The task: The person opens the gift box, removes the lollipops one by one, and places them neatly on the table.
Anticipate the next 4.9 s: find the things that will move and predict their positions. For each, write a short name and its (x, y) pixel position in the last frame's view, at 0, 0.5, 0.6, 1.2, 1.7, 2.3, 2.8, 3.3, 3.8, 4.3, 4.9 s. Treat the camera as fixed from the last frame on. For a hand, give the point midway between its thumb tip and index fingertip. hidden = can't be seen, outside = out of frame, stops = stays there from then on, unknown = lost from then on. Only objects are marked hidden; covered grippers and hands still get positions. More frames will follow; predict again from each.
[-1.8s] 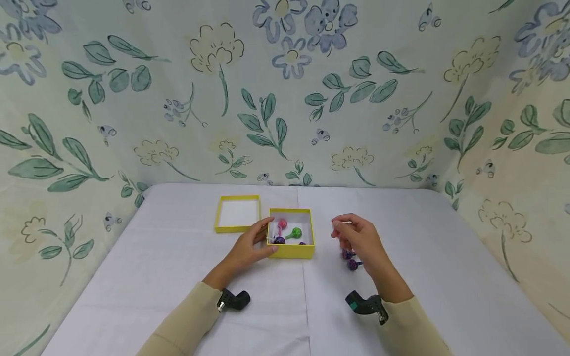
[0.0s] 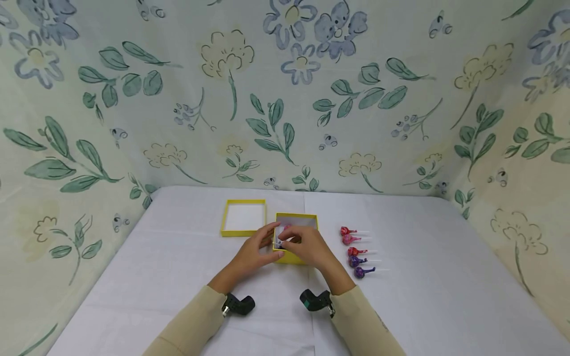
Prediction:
purple lollipop: hidden hidden hidden hidden hidden (287, 246) (284, 240) (290, 232) (319, 242) (341, 258) (366, 275)
right hand: (284, 242) (279, 246) (279, 246) (279, 243) (289, 234) (290, 235) (293, 226) (313, 219) (347, 233) (374, 257) (394, 274)

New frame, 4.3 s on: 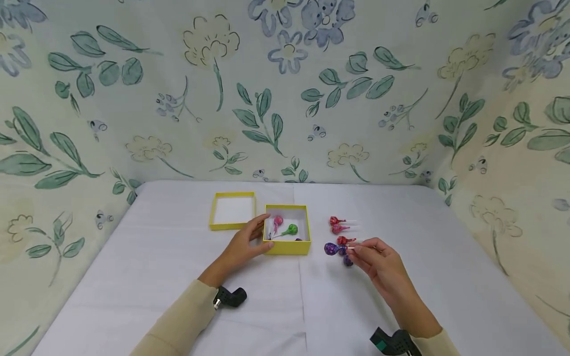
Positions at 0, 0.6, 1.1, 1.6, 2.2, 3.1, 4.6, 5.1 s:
purple lollipop: (331, 248) (355, 264) (354, 272) (354, 271) (356, 272) (356, 272) hidden (357, 271)
right hand: (363, 246) (382, 262) (380, 266) (380, 264) (380, 262) (387, 257) (303, 209) (278, 208)

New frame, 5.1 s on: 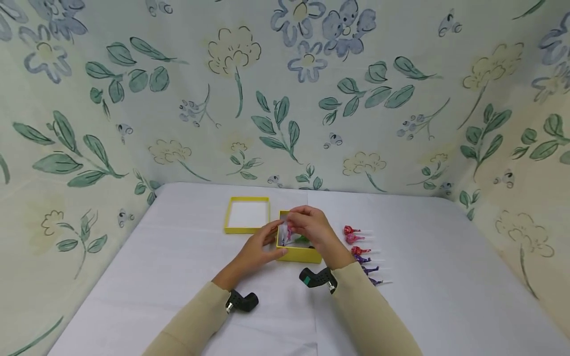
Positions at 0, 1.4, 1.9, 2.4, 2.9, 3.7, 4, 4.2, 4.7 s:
purple lollipop: hidden hidden hidden (284, 242) (285, 236) (323, 231) (352, 234) (370, 235) (384, 242)
right hand: (292, 214) (286, 233) (285, 234) (289, 226) (294, 215) (341, 213) (373, 219) (393, 222) (413, 234)

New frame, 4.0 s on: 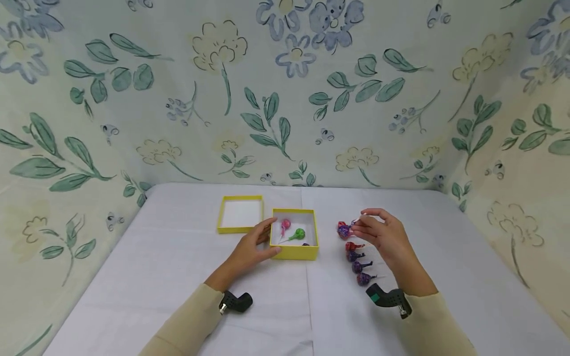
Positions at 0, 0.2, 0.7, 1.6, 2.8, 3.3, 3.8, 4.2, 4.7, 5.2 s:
purple lollipop: (345, 230) (362, 231) (377, 237) (373, 240) stops
right hand: (365, 215) (386, 217) (406, 229) (402, 235) (404, 235) (412, 219) (371, 220) (334, 211) (297, 215) (288, 218)

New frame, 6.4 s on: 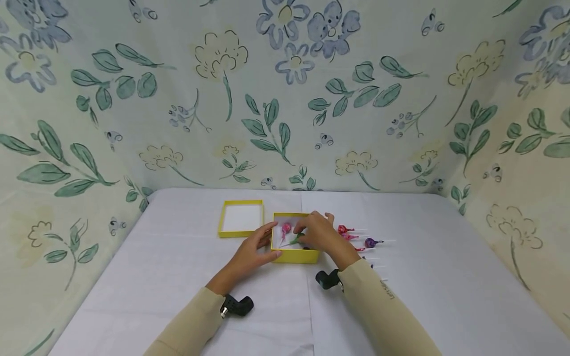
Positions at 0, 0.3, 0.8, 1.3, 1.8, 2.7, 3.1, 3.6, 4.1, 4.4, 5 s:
green lollipop: (299, 238) (300, 237) (299, 233) (306, 225) (322, 220) (372, 231) (381, 239) (389, 244) (383, 249) (381, 251) (378, 252)
right hand: (300, 238) (300, 239) (298, 236) (305, 225) (323, 220) (389, 220) (404, 231) (414, 242) (411, 245) (407, 246) (402, 248)

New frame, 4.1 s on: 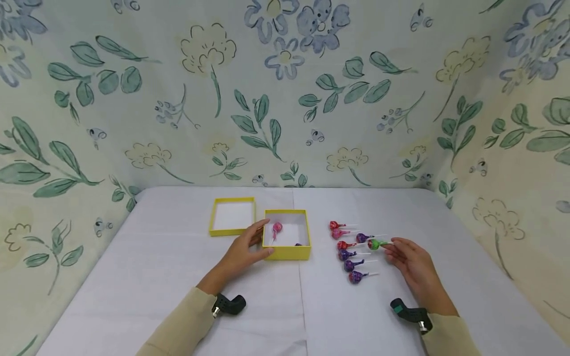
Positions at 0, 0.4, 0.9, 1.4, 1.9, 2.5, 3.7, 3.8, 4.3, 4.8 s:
right hand: (400, 240) (397, 240) (392, 242) (393, 243) (396, 242) (408, 239) (376, 215) (365, 212) (326, 206) (306, 207)

